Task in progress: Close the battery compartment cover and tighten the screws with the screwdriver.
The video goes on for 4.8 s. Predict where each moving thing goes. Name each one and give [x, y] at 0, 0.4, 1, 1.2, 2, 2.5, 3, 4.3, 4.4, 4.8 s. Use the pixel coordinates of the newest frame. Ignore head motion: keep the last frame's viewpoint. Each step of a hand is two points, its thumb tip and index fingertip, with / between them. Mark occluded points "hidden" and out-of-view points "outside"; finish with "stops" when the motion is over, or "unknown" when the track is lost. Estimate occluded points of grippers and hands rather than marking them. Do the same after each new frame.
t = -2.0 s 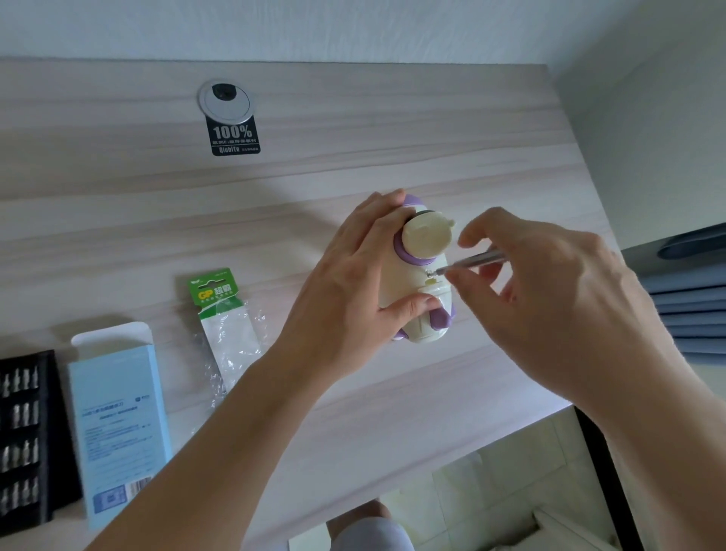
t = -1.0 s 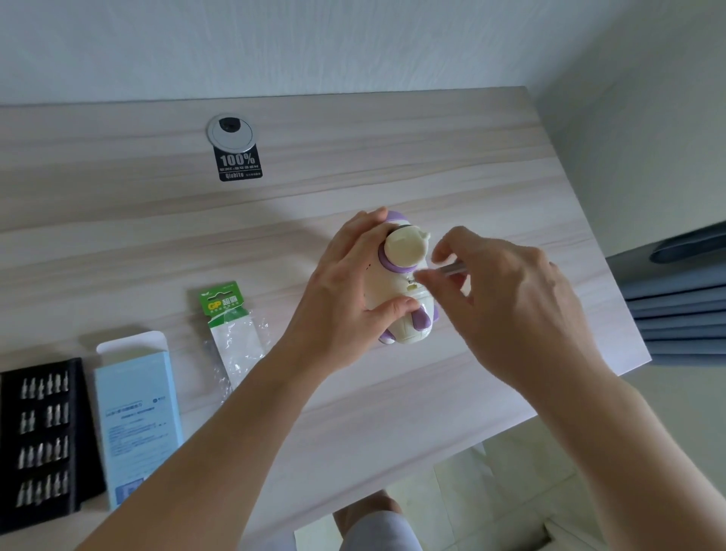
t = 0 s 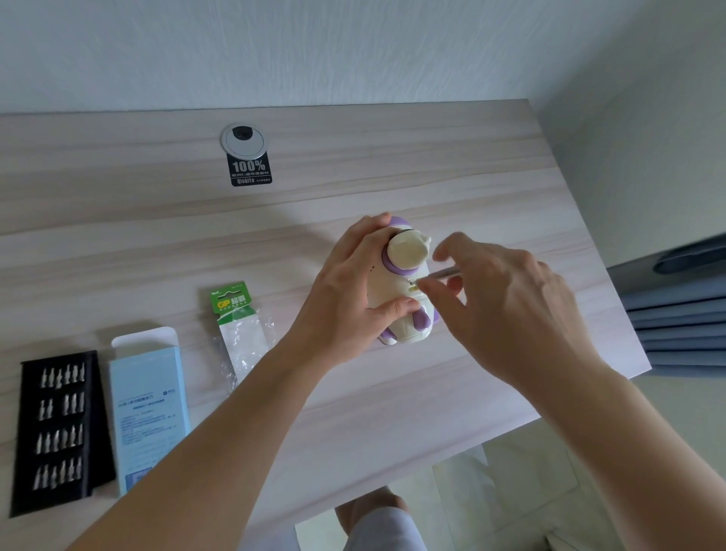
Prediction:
right hand: [426, 276]/[448, 276] [430, 270]/[466, 293] [431, 272]/[458, 290] [434, 276]/[450, 284] [430, 280]/[446, 282] [430, 273]/[453, 280] [422, 269]/[459, 285] [435, 275]/[449, 285] [431, 271]/[470, 296] [430, 271]/[467, 288]

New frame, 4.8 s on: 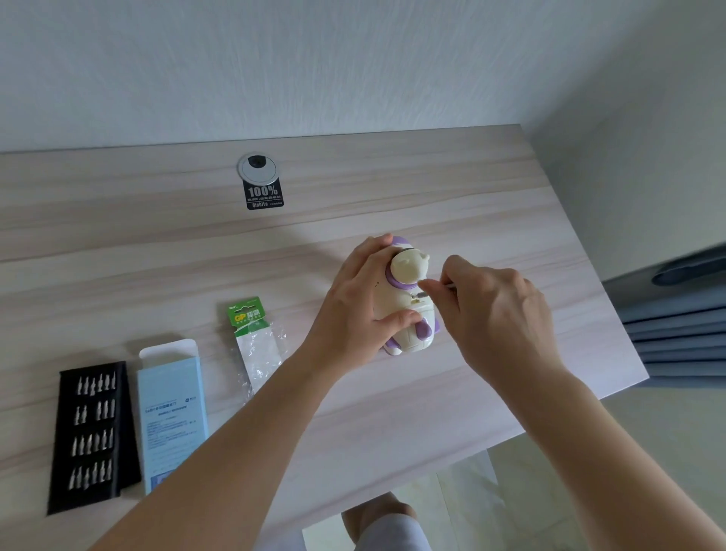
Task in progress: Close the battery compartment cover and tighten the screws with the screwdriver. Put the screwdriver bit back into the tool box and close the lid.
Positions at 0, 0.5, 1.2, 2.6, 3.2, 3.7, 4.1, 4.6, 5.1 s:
white and purple toy: [403, 296] [398, 298] [387, 295] [387, 301] stops
silver screwdriver handle: [446, 286] [456, 291] [483, 302] [454, 333] [401, 354] [148, 498] outside outside [7, 467]
small screwdriver bit: [416, 295] [416, 297] [449, 289] [396, 272] [422, 318] [277, 332] [55, 362] [54, 404] [71, 414]
left hand: [413, 315]/[404, 253] [420, 320]/[408, 255] [424, 311]/[408, 236] [419, 293]/[412, 297] [415, 330]/[424, 323] [152, 498]/[171, 494] outside outside [2, 469]/[8, 467]
right hand: [428, 285]/[461, 300] [429, 286]/[472, 312] [481, 301]/[476, 311] [456, 284]/[459, 307] [432, 304]/[435, 315] [285, 318]/[279, 325] [66, 364]/[66, 364] [66, 404]/[66, 409] [83, 408]/[78, 410]

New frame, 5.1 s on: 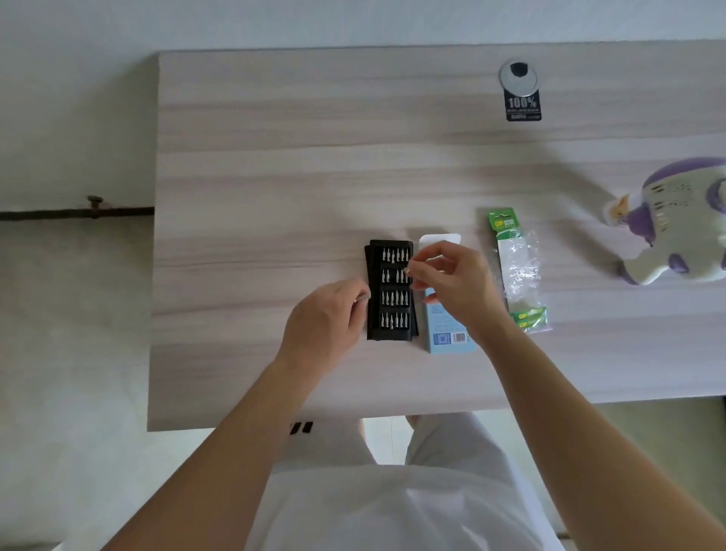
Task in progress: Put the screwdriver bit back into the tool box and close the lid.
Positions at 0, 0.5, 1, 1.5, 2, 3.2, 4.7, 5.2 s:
left hand: [360, 298]/[361, 298] [372, 305]/[386, 284] [380, 308]/[392, 279] [382, 307]/[391, 274] [382, 306]/[390, 276] [380, 306]/[389, 278] [382, 311]/[381, 277] [383, 312]/[389, 276]
right hand: [413, 268]/[415, 268] [398, 268]/[396, 273] [394, 265]/[394, 269] [402, 254]/[402, 264] [412, 268]/[398, 265] [405, 283]/[396, 268] [408, 270]/[401, 269] [410, 269]/[402, 272]

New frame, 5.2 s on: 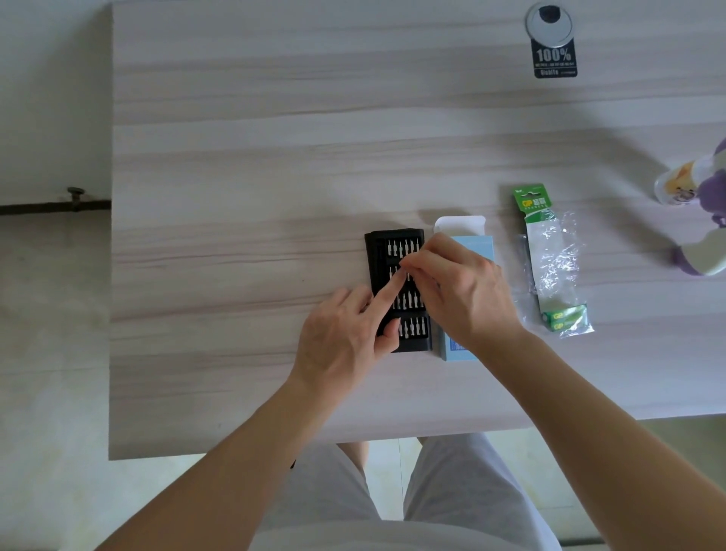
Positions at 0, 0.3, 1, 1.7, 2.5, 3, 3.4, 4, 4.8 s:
silver screwdriver handle: hidden hidden hidden hidden hidden [369, 316] [385, 314] [384, 273] [383, 289]
left hand: [388, 313]/[395, 269] [389, 315]/[396, 267] [391, 313]/[397, 269] [392, 314]/[396, 271] [397, 318]/[389, 267] [370, 291]/[386, 289] [395, 296]/[403, 308] [342, 298]/[355, 269] [342, 323]/[373, 283]
right hand: [420, 260]/[410, 264] [417, 255]/[408, 261] [424, 264]/[411, 269] [422, 269]/[409, 269] [461, 311]/[450, 308] [376, 344]/[378, 328] [383, 331]/[385, 330] [388, 286]/[392, 291] [381, 297]/[392, 297]

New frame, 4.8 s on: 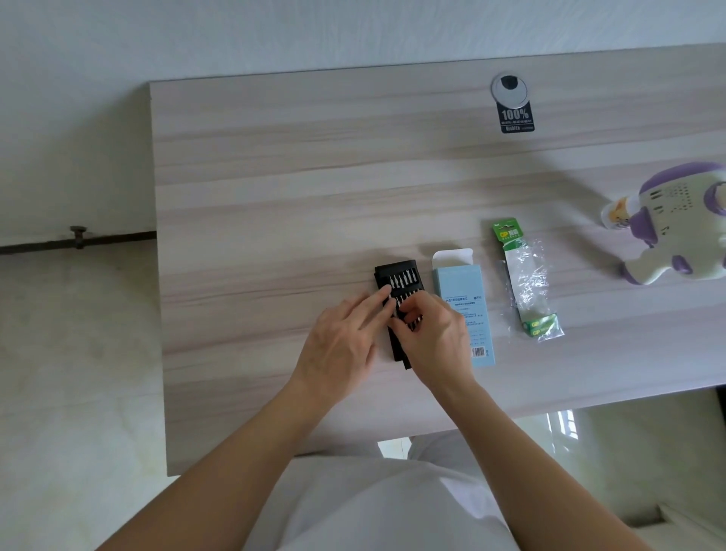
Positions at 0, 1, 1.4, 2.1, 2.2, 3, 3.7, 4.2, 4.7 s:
silver screwdriver handle: [395, 312] [396, 316] [398, 316] [388, 322] [382, 322] [310, 326] [424, 270] [572, 227] hidden
black tool box tray with bits: [404, 307] [404, 307] [404, 307] [401, 321] [395, 322] [326, 326] [437, 274] [577, 208] [628, 191]
black tool box lid: hidden hidden hidden [414, 285] [414, 285] [389, 308] [503, 285] [606, 282] [630, 308]
left hand: [362, 342]/[385, 308] [384, 362]/[388, 316] [387, 337]/[373, 304] [391, 324]/[394, 318] [383, 326]/[384, 318] [316, 331]/[313, 320] [430, 275]/[442, 260] [586, 262]/[596, 242] [623, 285]/[628, 253]
right hand: [394, 319]/[403, 319] [419, 321]/[422, 317] [433, 316]/[439, 310] [428, 318]/[418, 305] [428, 314]/[423, 308] [379, 333]/[415, 311] [525, 285]/[525, 255] [653, 274]/[645, 215] [681, 287]/[654, 270]

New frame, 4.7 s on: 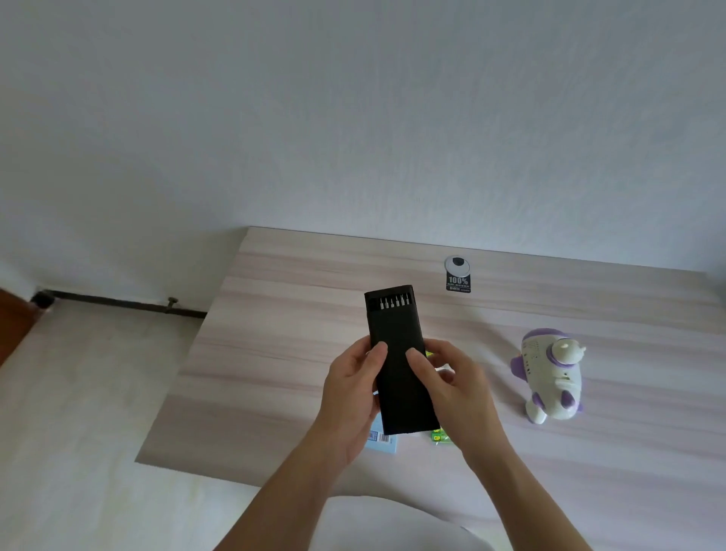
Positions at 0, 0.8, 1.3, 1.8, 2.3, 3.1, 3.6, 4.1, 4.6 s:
black tool box tray with bits: [391, 304] [355, 298] [356, 306] [346, 299] [352, 292] [341, 355] [367, 401] [384, 401] [385, 401]
black tool box lid: [402, 369] [361, 367] [358, 377] [352, 372] [353, 356] [341, 356] [367, 401] [384, 401] [385, 401]
left hand: [382, 346]/[395, 335] [345, 331]/[359, 330] [348, 324]/[362, 341] [343, 346]/[344, 322] [344, 346]/[345, 322] [336, 360]/[337, 344] [360, 395]/[356, 387] [381, 398]/[369, 391] [391, 398]/[374, 397]
right hand: [409, 354]/[407, 347] [368, 347]/[367, 346] [363, 345]/[362, 342] [358, 343]/[354, 341] [361, 346]/[357, 333] [345, 355]/[347, 348] [376, 399]/[381, 399] [394, 399]/[402, 401] [450, 406]/[467, 413]

